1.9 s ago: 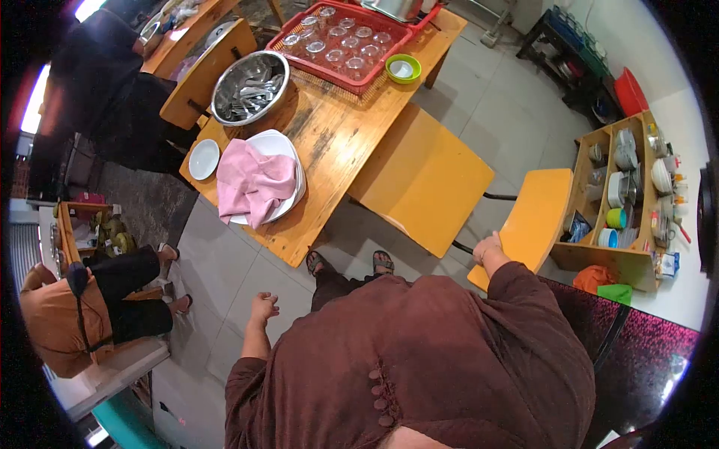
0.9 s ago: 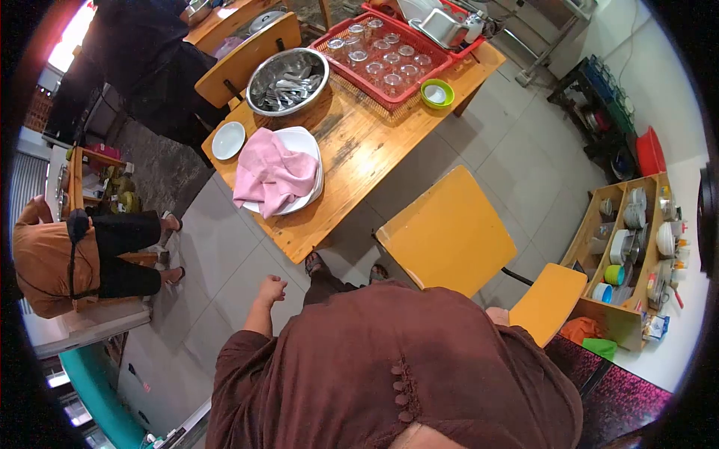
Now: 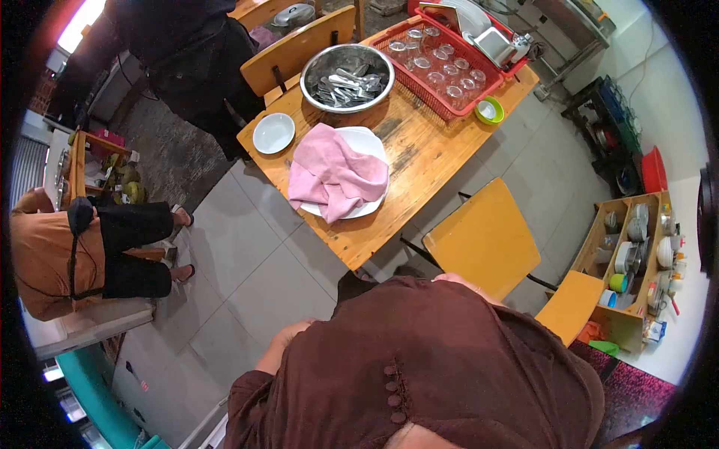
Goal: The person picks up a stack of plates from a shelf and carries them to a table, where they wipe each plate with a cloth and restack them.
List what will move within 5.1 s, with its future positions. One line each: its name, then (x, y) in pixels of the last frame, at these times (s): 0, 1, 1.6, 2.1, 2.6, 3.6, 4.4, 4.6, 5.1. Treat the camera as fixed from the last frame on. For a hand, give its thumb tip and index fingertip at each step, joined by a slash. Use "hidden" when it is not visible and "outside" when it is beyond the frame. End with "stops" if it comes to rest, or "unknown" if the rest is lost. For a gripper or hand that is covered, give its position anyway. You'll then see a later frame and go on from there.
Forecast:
left hand: (325, 329)/(319, 330) (343, 326)/(341, 327) (405, 273)/(400, 277) (404, 268)/(394, 265) (407, 264)/(396, 263) (404, 239)/(399, 243) (346, 234)/(324, 244) (346, 234)/(324, 243) (332, 240)/(320, 246)
right hand: (435, 281)/(429, 284) (428, 250)/(426, 247) (450, 167)/(453, 166) (436, 167)/(424, 145) (439, 172)/(427, 146) unknown

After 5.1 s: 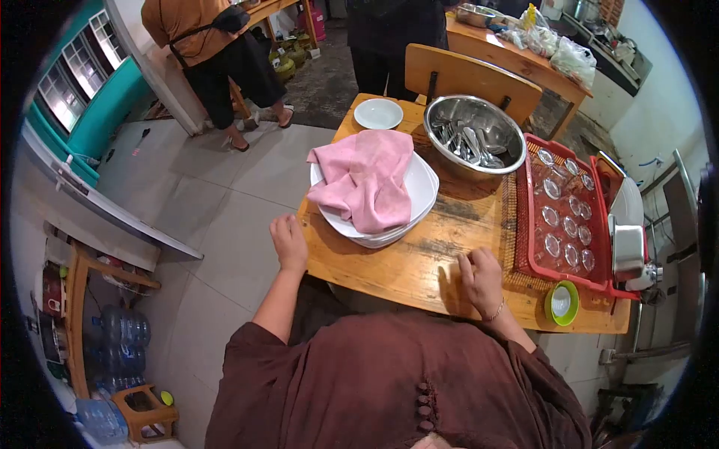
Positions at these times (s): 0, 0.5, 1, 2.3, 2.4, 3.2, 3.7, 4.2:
pink cloth: (364, 178) (363, 177) (366, 191) (353, 161) (326, 187) (402, 143) (417, 238) (387, 239)
white square plate: (374, 190) (373, 187) (376, 196) (365, 186) (373, 185) (385, 208) (380, 189) (381, 194)
left hand: (299, 217)/(289, 213) (323, 182)/(307, 182) (325, 178)/(314, 175) (304, 188)/(315, 177) (303, 188)/(315, 179) (323, 218)/(331, 203) (310, 195)/(326, 184) (305, 192)/(322, 188)
right hand: (459, 261)/(466, 262) (368, 178)/(375, 150) (355, 196)/(368, 185) (340, 184)/(345, 167) (326, 239)/(321, 216) (408, 170)/(402, 151) (427, 196)/(426, 187) (376, 263)/(378, 252)

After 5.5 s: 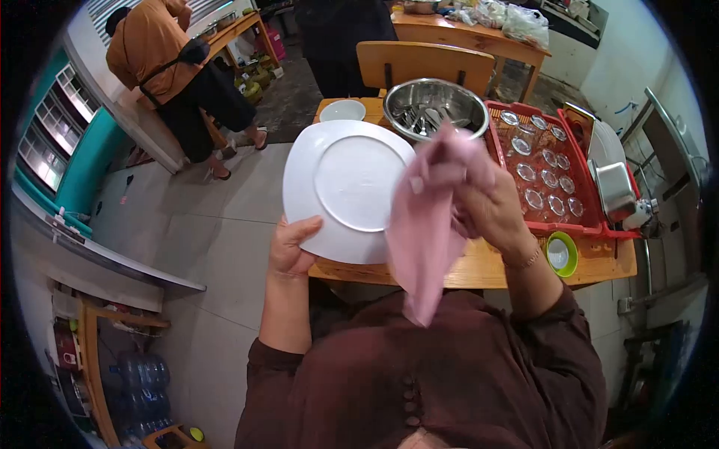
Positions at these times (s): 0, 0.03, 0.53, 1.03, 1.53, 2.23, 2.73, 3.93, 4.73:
pink cloth: (430, 213) (415, 202) (380, 130) (331, 193) (367, 211) (415, 146) (339, 172) (461, 144) (382, 123)
white square plate: (353, 191) (358, 190) (386, 205) (395, 188) (401, 209) (383, 225) (362, 215) (351, 200) (355, 192)
left hand: (323, 219)/(325, 182) (331, 222)/(333, 183) (372, 239)/(367, 199) (365, 229)/(355, 189) (375, 254)/(369, 217) (360, 277)/(364, 228) (363, 253)/(358, 215) (334, 253)/(327, 219) (365, 240)/(362, 215)
right hand: (435, 208)/(422, 166) (435, 198)/(425, 149) (383, 169)/(367, 141) (359, 235)/(358, 209) (358, 264)/(336, 234) (399, 188)/(413, 141) (360, 207)/(344, 164) (480, 127)/(467, 125) (370, 144)/(371, 150)

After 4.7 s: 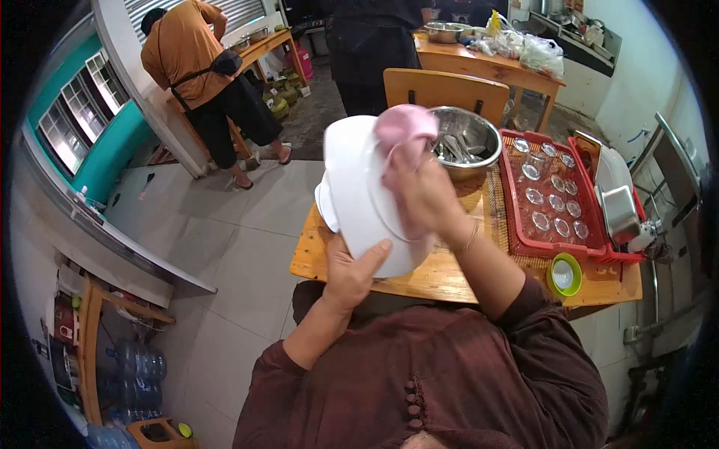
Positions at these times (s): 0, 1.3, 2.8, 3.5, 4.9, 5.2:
pink cloth: (404, 140) (432, 125) (430, 167) (486, 162) (445, 177) (433, 143)
white square plate: (379, 196) (377, 188) (333, 232) (440, 243) (415, 245) (397, 233)
left hand: (384, 239)/(383, 217) (382, 255)/(383, 232) (311, 288)/(315, 255) (307, 294)/(302, 265) (402, 298)/(426, 243) (392, 266)/(404, 242)
right hand: (394, 157)/(394, 164) (390, 160)/(388, 153) (473, 128)/(444, 124) (511, 136)/(490, 157) (426, 186)/(434, 184) (451, 163)/(438, 164)

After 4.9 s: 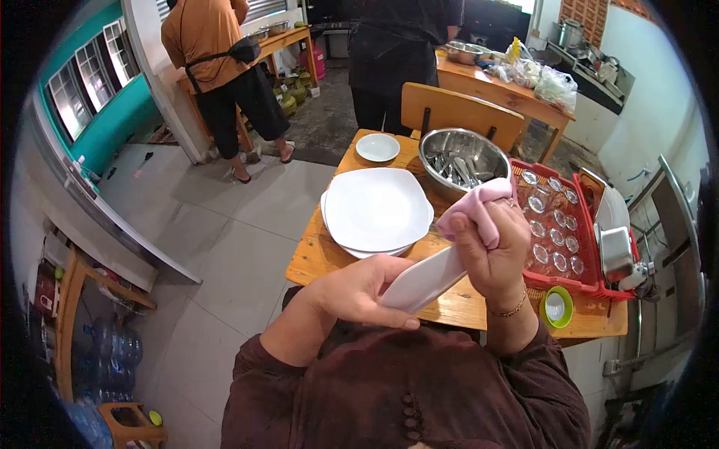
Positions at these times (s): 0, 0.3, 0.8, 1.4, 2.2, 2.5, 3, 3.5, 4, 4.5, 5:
pink cloth: (475, 210) (468, 174) (456, 163) (500, 184) (446, 155) (398, 186) (387, 172) (516, 239) (520, 232) (389, 237) (493, 223)
white square plate: (436, 273) (417, 259) (408, 238) (399, 198) (375, 200) (316, 181) (305, 204) (355, 211) (364, 230) (366, 231) (332, 221)
left hand: (418, 325)/(444, 271) (410, 292)/(422, 268) (414, 262)/(426, 241) (373, 239)/(376, 192) (357, 221)/(357, 186) (287, 203)/(284, 168) (285, 240)/(278, 197) (316, 230)/(311, 195) (336, 253)/(337, 219) (354, 261)/(355, 233) (309, 248)/(306, 217)
right hand: (457, 217)/(462, 215) (483, 197)/(468, 195) (435, 194)/(433, 155) (525, 169)/(513, 151) (435, 192)/(422, 155) (375, 231)/(387, 186) (370, 191)/(366, 147) (592, 214)/(557, 183) (595, 204)/(562, 169) (373, 277)/(364, 243) (521, 208)/(499, 181)

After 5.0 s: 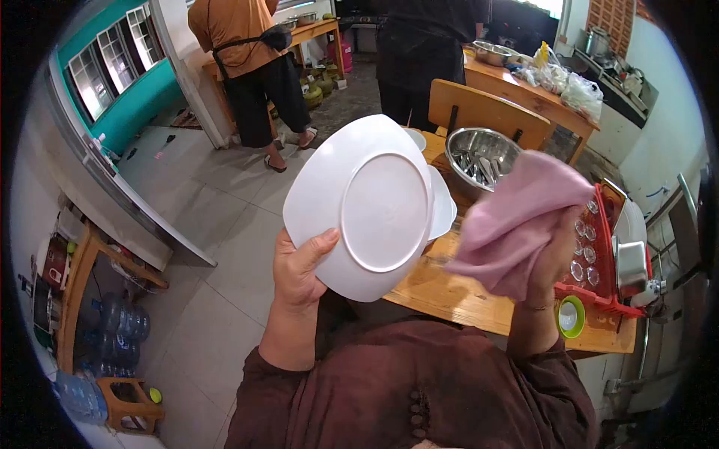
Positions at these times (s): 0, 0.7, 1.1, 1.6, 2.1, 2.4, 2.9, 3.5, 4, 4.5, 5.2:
pink cloth: (519, 222) (442, 185) (389, 138) (452, 215) (453, 173) (399, 230) (448, 155) (408, 201) (548, 184) (389, 199) (466, 212)
white square plate: (359, 208) (367, 222) (377, 237) (361, 222) (374, 197) (347, 185) (376, 232) (373, 181) (372, 194) (387, 212) (375, 197)
left hand: (334, 233)/(333, 202) (344, 258)/(342, 224) (367, 246)/(367, 210) (315, 255)/(314, 213) (334, 223)/(330, 179) (296, 206)/(293, 171) (339, 248)/(337, 195) (339, 180)/(336, 155) (302, 195)/(317, 170) (331, 208)/(341, 186) (307, 202)/(318, 177)
right hand: (548, 208)/(527, 181) (448, 144)/(441, 140) (385, 203)/(379, 158) (446, 137)/(432, 145) (398, 174)/(406, 135) (384, 266)/(379, 244) (351, 174)/(341, 144) (379, 238)/(381, 215) (588, 186)/(532, 141) (430, 110)/(436, 88) (458, 185)/(467, 171)

